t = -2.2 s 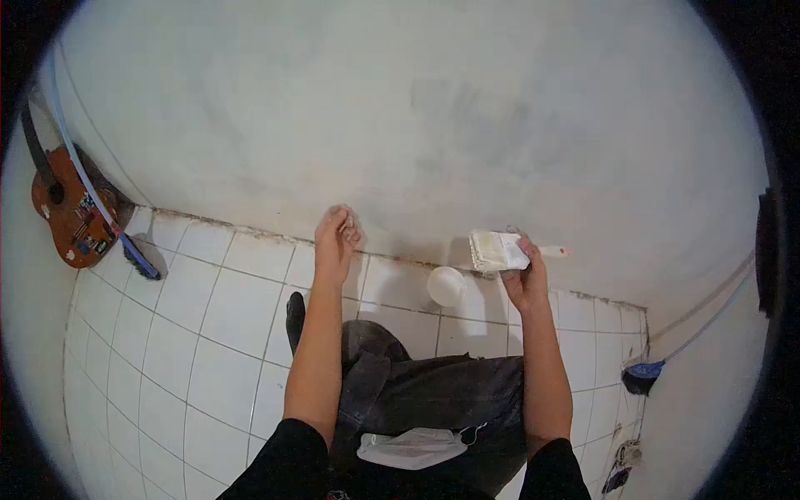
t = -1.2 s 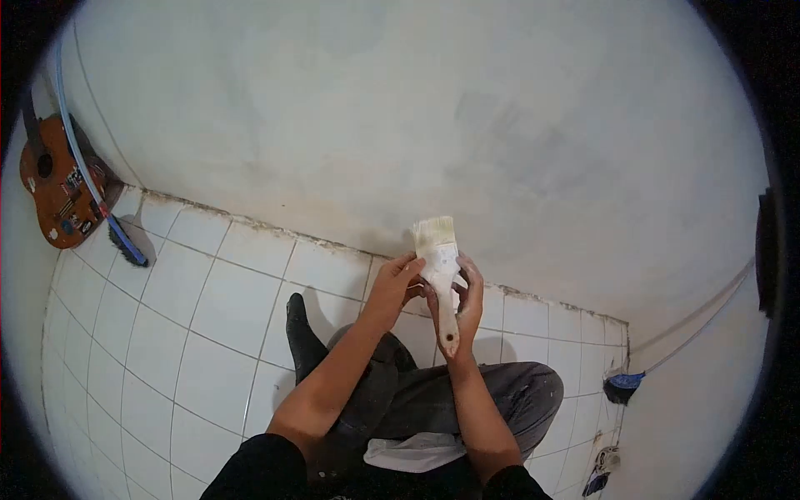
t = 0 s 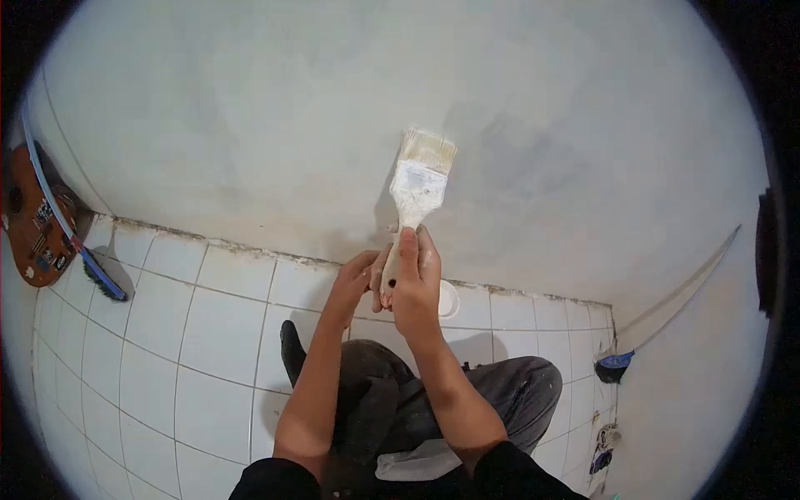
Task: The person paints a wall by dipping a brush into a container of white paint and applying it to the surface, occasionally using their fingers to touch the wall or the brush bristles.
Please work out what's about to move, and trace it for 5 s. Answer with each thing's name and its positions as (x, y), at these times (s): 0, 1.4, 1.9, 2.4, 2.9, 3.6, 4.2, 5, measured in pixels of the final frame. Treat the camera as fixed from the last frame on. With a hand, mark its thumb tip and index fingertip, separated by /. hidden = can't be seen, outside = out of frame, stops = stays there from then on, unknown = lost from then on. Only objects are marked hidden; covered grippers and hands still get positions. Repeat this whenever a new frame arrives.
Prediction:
wide white paintbrush: (416, 199) (405, 241) (490, 273) (517, 282) (484, 283) (471, 283) (470, 283) (511, 269)
left hand: (377, 260)/(386, 254) (397, 305)/(397, 289) (388, 310)/(385, 301) (395, 313)/(393, 304) (397, 315)/(396, 306) (396, 315)/(393, 305) (397, 316)/(393, 307) (388, 315)/(388, 307)
right hand: (411, 229)/(385, 231) (406, 264)/(390, 283) (526, 298)/(494, 288) (535, 271)/(534, 271) (491, 271)/(496, 270) (473, 271)/(484, 271) (472, 274)/(483, 269) (550, 258)/(542, 268)

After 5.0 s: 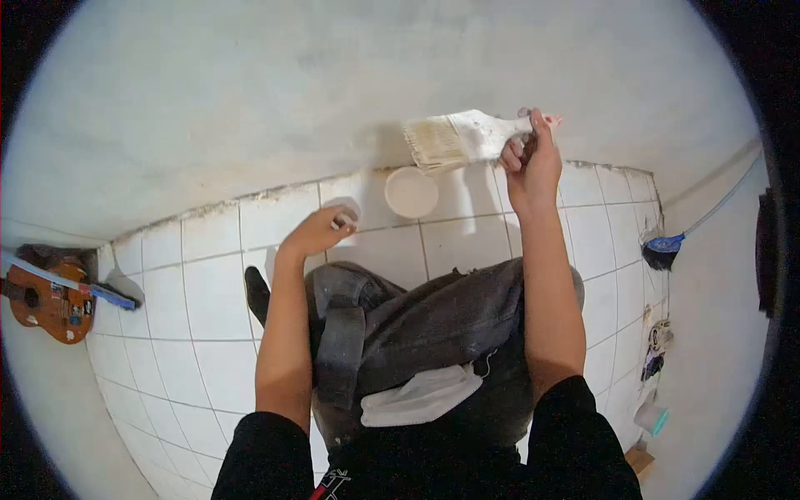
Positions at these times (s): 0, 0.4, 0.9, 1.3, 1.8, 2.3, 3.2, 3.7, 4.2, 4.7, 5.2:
wide white paintbrush: (481, 135) (559, 137) (608, 146) (627, 117) (642, 125) (644, 75) (610, 95) (598, 83) (630, 107) (637, 122) (647, 132)
left hand: (352, 228)/(354, 217) (350, 233)/(352, 224) (355, 233)/(356, 224) (352, 234)/(355, 225) (354, 235)/(356, 226) (353, 234)/(353, 226) (356, 230)/(355, 223) (354, 230)/(355, 222) (347, 220)/(349, 209) (565, 204)/(601, 159) (571, 197)/(592, 170)
right hand: (538, 109)/(529, 126) (587, 130)/(570, 121) (637, 158)/(621, 136) (651, 160)/(631, 120) (659, 166)/(643, 128) (636, 93)/(630, 70) (611, 108)/(602, 91) (599, 98)/(588, 80) (652, 150)/(632, 110) (660, 165)/(639, 119) (664, 170)/(645, 127)

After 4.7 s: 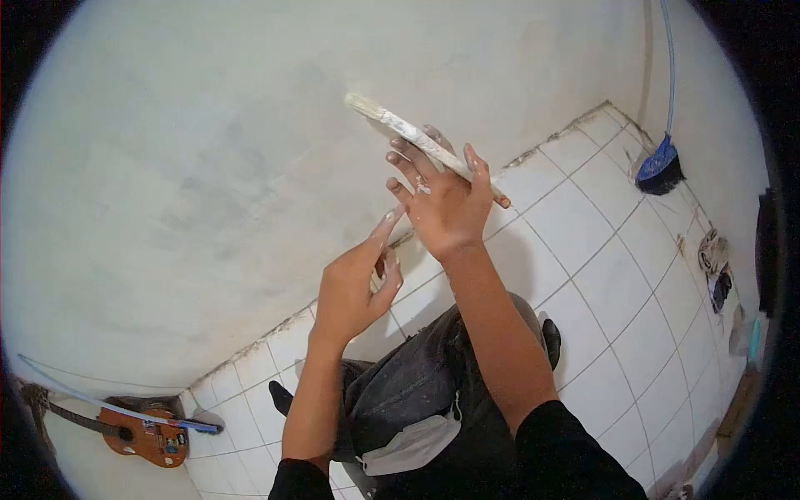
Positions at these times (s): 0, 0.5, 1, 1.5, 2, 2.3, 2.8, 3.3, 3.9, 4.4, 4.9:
wide white paintbrush: (415, 137) (427, 137) (474, 121) (465, 125) (388, 207) (341, 262) (347, 274) (341, 279) (336, 281) (340, 280) (356, 240)
left hand: (394, 266)/(395, 210) (405, 253)/(412, 216) (374, 215)/(344, 155) (357, 221)/(336, 162) (300, 289)/(304, 284) (291, 290)/(298, 284) (276, 293)/(282, 286) (274, 295)/(280, 288) (272, 295)/(278, 288) stops
right hand: (474, 145)/(423, 128) (484, 145)/(430, 130) (520, 144)/(482, 121) (511, 147)/(473, 124) (387, 173)/(379, 193) (323, 262)/(343, 257) (333, 272)/(346, 266) (327, 277)/(338, 268) (322, 278)/(333, 271) (328, 278)/(338, 269) (346, 210)/(349, 215)

